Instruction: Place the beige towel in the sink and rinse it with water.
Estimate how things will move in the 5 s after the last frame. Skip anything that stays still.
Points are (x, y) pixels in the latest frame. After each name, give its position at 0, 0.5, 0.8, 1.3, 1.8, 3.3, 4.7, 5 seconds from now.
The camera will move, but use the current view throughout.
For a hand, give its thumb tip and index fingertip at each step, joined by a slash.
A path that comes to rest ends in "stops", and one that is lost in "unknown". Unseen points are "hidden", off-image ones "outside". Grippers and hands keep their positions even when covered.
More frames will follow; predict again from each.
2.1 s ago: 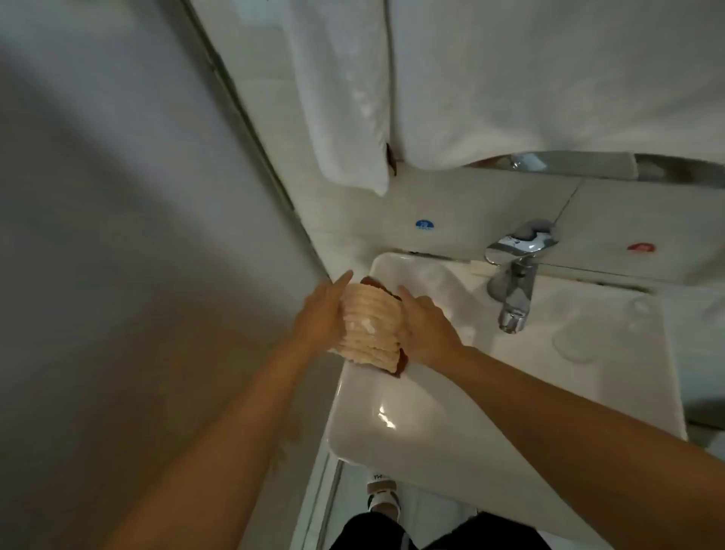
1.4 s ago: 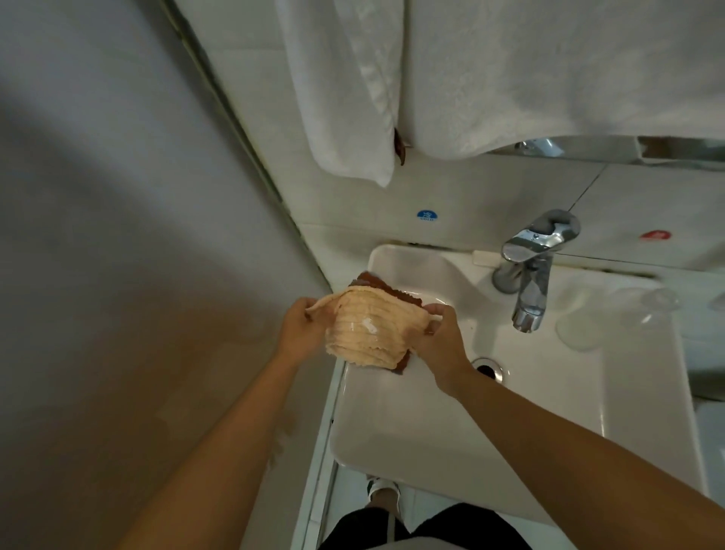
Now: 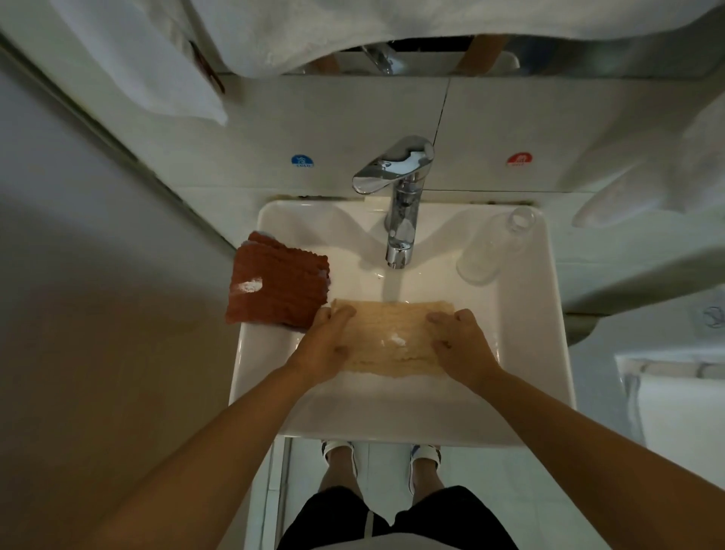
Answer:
beige towel: (393, 338) (385, 340) (383, 340) (383, 340) (385, 343) (370, 362) (398, 357) (386, 363)
chrome faucet handle: (393, 166) (393, 166) (395, 166) (403, 155) stops
left hand: (351, 346)/(355, 317) (346, 269)/(350, 257) (359, 222)/(367, 189) (349, 225)/(353, 210) (336, 376)/(352, 329) (327, 375)/(321, 325) (360, 380)/(344, 322) (349, 353)/(335, 323)
right hand: (443, 341)/(433, 316) (443, 337)/(433, 311) (435, 328)/(430, 295) (443, 347)/(433, 325) (422, 359)/(421, 328) (404, 379)/(409, 322) (441, 373)/(447, 317) (433, 372)/(431, 327)

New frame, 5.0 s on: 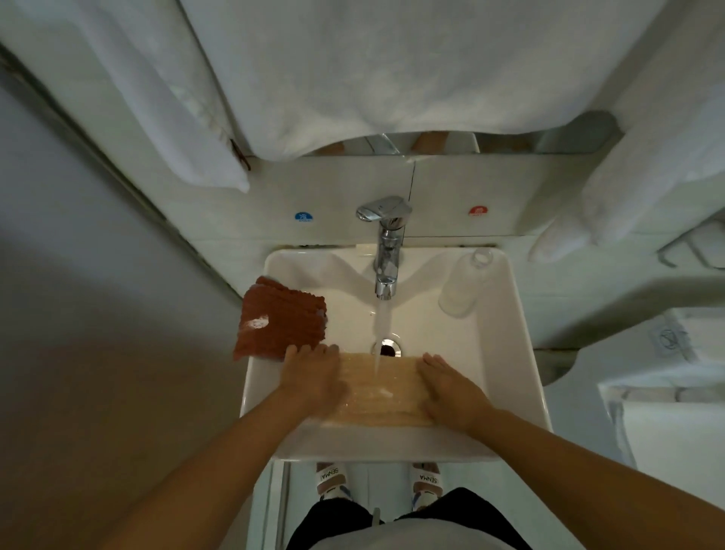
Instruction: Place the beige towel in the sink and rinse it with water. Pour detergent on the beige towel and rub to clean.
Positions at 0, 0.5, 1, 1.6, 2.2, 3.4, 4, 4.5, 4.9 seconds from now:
clear plastic detergent bottle: (464, 284) (464, 284) (467, 284) (446, 304) (409, 370) (420, 370) (421, 371) (430, 362) (464, 303)
left hand: (346, 381)/(333, 355) (361, 264)/(367, 203) (351, 367)/(350, 336) (344, 400)/(350, 368) (342, 404)/(350, 373) (359, 427)/(352, 375) stops
right hand: (424, 397)/(419, 356) (432, 352)/(445, 324) (448, 294)/(484, 273) (431, 323)/(447, 288) (416, 389)/(409, 346) (450, 384)/(425, 347) (450, 384)/(426, 348) (438, 381)/(431, 337) (448, 318)/(472, 284)

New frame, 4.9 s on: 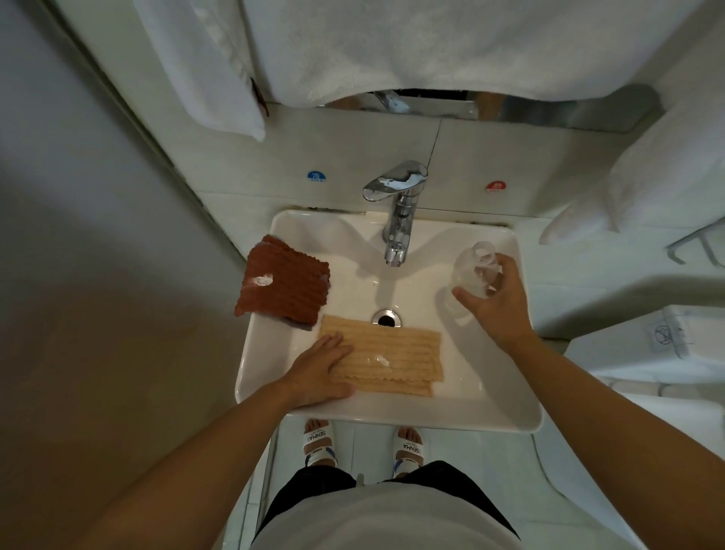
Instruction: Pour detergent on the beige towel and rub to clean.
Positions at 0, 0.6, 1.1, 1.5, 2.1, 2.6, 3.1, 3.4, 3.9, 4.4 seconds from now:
beige towel: (379, 356) (379, 356) (372, 358) (381, 333) (386, 304) (376, 293) (378, 287) (368, 282) (388, 298) (388, 302)
clear plastic detergent bottle: (471, 279) (477, 257) stops
left hand: (354, 388)/(351, 342) (341, 374)/(349, 344) (345, 362)/(342, 340) (362, 332)/(362, 332) (367, 277)/(381, 291) (365, 283)/(377, 290) (368, 279)/(377, 292) (360, 277)/(364, 291) (375, 283)/(380, 292) (376, 278)/(382, 284)
right hand: (454, 292)/(481, 261) (460, 292)/(493, 284) (402, 376)/(404, 352) (394, 344)/(400, 328) (394, 287)/(391, 287) (386, 279)/(382, 287) (387, 289)/(382, 302) (381, 294)/(378, 307) (403, 274)/(392, 289) (394, 271)/(389, 278)

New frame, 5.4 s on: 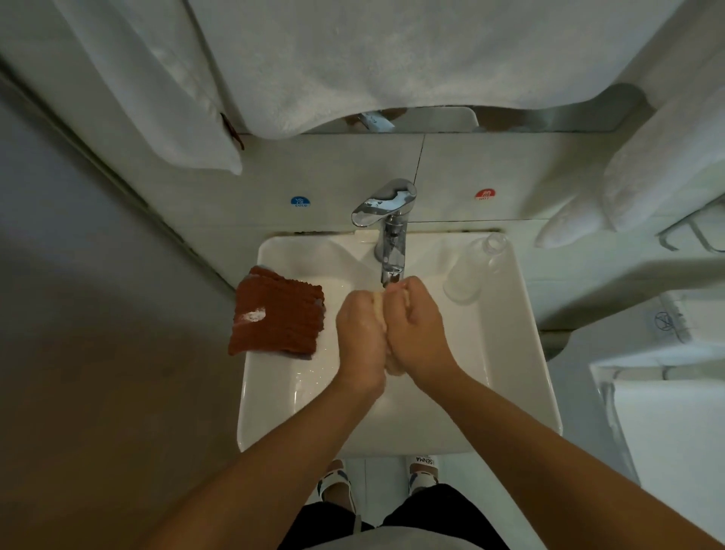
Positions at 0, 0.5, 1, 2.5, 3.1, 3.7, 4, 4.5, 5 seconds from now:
beige towel: (381, 318) (357, 292) (369, 292) (354, 292) (395, 310) (380, 288) (380, 295) (374, 284) (384, 301)
left hand: (373, 301)/(380, 309) (347, 279)/(346, 292) (363, 278)/(364, 276) (347, 283)/(350, 293) (374, 278)/(384, 287) (370, 279)/(377, 280) (374, 283)/(375, 281) (363, 277)/(373, 280) (375, 279)/(381, 287)
right hand: (392, 288)/(387, 303) (374, 295)/(371, 312) (373, 285)/(370, 295) (373, 303)/(371, 317) (402, 278)/(393, 290) (387, 287)/(383, 298) (389, 291)/(385, 306) (388, 282)/(385, 298) (390, 289)/(383, 299)

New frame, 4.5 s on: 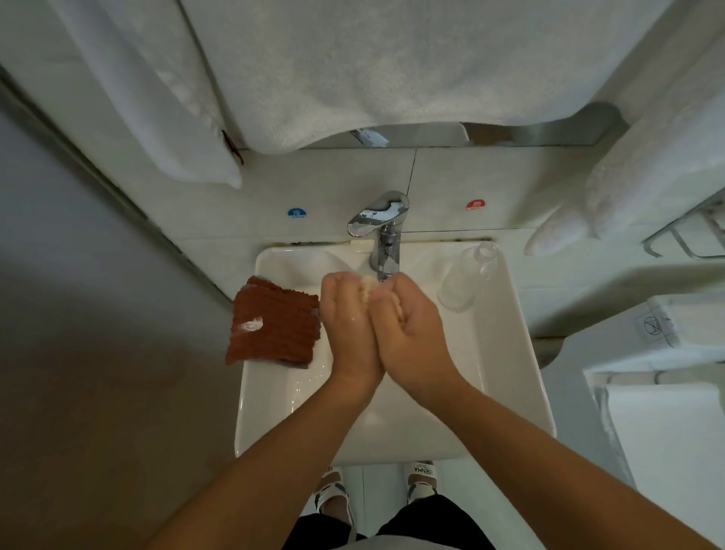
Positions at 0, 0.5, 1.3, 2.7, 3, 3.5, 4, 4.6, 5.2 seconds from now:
beige towel: (369, 291) (379, 309) (396, 328) (378, 304) (388, 306) (377, 306) (374, 309) (387, 326) (405, 350)
left hand: (359, 286)/(368, 288) (370, 287)/(376, 295) (371, 311)/(377, 315) (361, 295)/(367, 307) (369, 282)/(378, 295) (363, 290)/(373, 296) (356, 298)/(369, 298) (363, 310)/(376, 311) (375, 369)/(384, 328)
right hand: (383, 289)/(380, 305) (385, 296)/(378, 306) (421, 294)/(427, 281) (392, 299)/(386, 302) (388, 295)/(383, 301) (392, 302)/(384, 314) (391, 301)/(383, 315) (400, 309)/(396, 325) (434, 322)/(418, 304)

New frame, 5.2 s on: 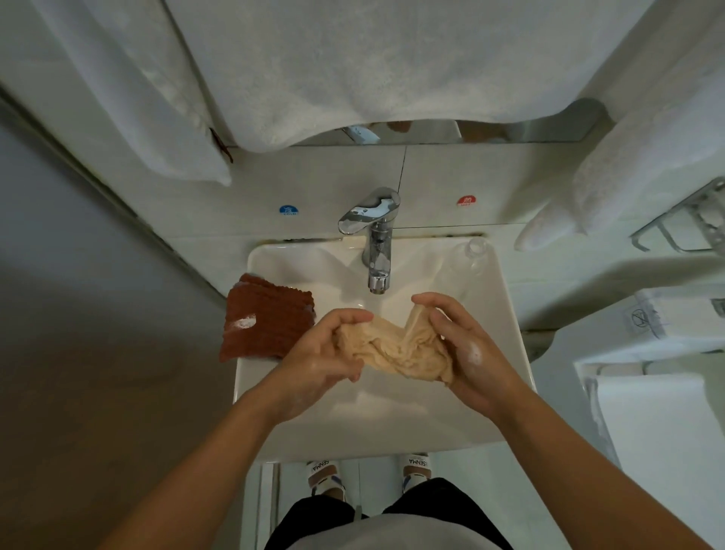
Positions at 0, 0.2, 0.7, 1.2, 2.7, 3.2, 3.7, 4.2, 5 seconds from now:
beige towel: (397, 346) (387, 344) (371, 331) (380, 323) (380, 324) (373, 324) (369, 334) (379, 338) (385, 331)
left hand: (367, 365)/(376, 325) (356, 367)/(364, 323) (343, 319)/(362, 319) (378, 322)/(369, 313) (372, 297)/(376, 301) (347, 293)/(360, 308) (350, 294)/(361, 307) (365, 294)/(368, 298) (340, 269)/(356, 235)
right hand: (425, 318)/(409, 301) (425, 369)/(400, 303) (398, 358)/(389, 306) (400, 311)/(396, 309) (388, 293)/(384, 311) (373, 321)/(372, 340) (374, 312)/(371, 337) (378, 315)/(378, 326) (394, 357)/(390, 337)

